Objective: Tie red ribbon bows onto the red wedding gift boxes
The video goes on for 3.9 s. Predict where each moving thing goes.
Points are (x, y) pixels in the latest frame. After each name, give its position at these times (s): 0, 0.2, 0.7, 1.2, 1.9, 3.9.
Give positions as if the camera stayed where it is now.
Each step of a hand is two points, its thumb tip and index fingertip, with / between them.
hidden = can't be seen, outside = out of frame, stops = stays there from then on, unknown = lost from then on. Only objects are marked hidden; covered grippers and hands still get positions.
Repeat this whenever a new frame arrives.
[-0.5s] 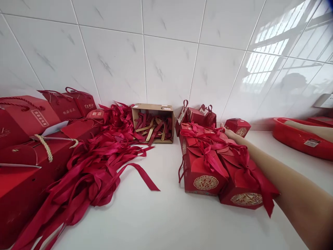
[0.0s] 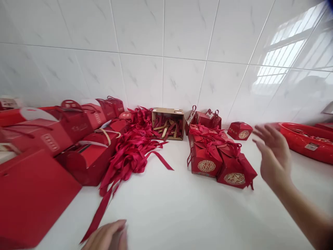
plain red gift box: (31, 198) (31, 198) (26, 205) outside outside outside
right hand: (259, 144)/(268, 127) outside outside/(199, 244) outside outside (200, 193)/(199, 205)

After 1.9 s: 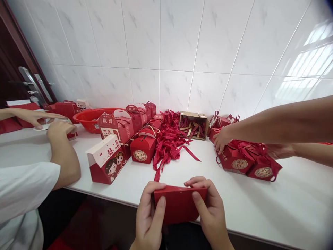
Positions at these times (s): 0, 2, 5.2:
plain red gift box: (180, 203) (180, 200) (199, 169)
left hand: (162, 197)/(163, 188) (171, 183)/(171, 182) unknown
right hand: (195, 191)/(193, 190) (225, 173)/(224, 182) outside

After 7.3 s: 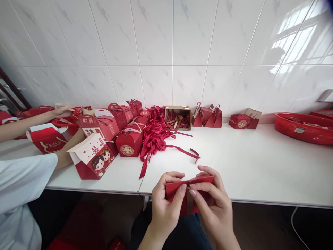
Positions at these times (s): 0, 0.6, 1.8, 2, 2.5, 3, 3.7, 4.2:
plain red gift box: (188, 194) (192, 196) (201, 199) (199, 197) (200, 195) (202, 195) (201, 196) (206, 197)
left hand: (183, 184)/(181, 184) (187, 200)/(168, 182) (185, 205)/(193, 200) (189, 209)/(195, 204) (191, 214)/(198, 211) (190, 217)/(196, 218) (190, 213)/(188, 200) (194, 211)/(190, 195)
right hand: (194, 190)/(191, 189) (196, 197)/(204, 193) (200, 216)/(211, 211) (199, 215)/(210, 208) (201, 212)/(211, 206) (199, 215)/(212, 216) (199, 210)/(212, 214) (199, 210)/(197, 205)

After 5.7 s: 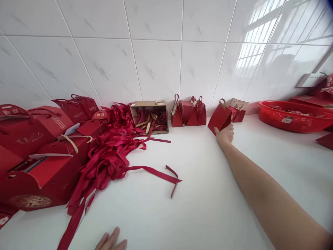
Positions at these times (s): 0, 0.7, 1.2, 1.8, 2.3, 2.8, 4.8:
plain red gift box: (220, 119) (213, 114) stops
gold handle strap: (223, 103) (213, 99) stops
red and cream gift box with cartoon couple: (4, 217) (4, 217) (4, 217) (4, 217) (4, 217) outside (137, 197)
right hand: (215, 128)/(229, 123) (209, 125)/(211, 124) (202, 128)/(206, 126) (211, 144)/(209, 141) (217, 164)/(215, 157) (218, 168)/(217, 160) unknown

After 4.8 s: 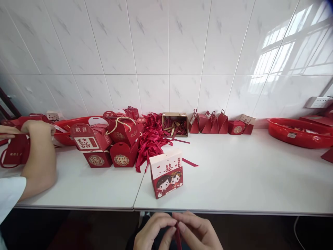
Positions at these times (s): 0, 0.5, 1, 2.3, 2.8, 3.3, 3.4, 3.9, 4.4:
red and cream gift box with cartoon couple: (167, 175) (167, 175) (167, 175) (178, 193) (182, 200) (183, 207) (177, 210) stops
dark red handle strap: hidden hidden (177, 243) (175, 197) (181, 213) (168, 209) (163, 206) (177, 197) (174, 199)

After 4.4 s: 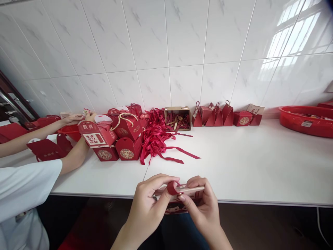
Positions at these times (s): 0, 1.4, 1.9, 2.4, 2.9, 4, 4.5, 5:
red and cream gift box with cartoon couple: (181, 198) (183, 198) (183, 198) (181, 198) (180, 192) hidden (217, 106) (216, 113)
dark red handle strap: (173, 187) (174, 201) (174, 195) (175, 189) (169, 172) hidden hidden (213, 112)
left hand: (175, 186)/(180, 183) (171, 203)/(174, 182) (172, 197)/(176, 183) (178, 193)/(179, 179) (169, 172)/(170, 173) (209, 153)/(207, 145) (208, 155)/(209, 147) (209, 154)/(209, 148)
right hand: (183, 193)/(189, 188) (183, 202)/(196, 207) (184, 200)/(197, 195) (183, 191)/(190, 185) (180, 191)/(186, 181) unknown

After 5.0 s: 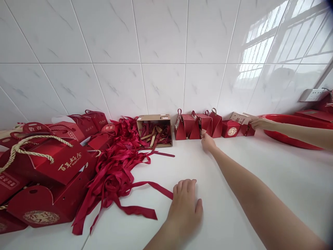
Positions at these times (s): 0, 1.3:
dark red handle strap: (200, 124) (195, 115)
right hand: (199, 137)/(201, 135) (193, 146)/(194, 141)

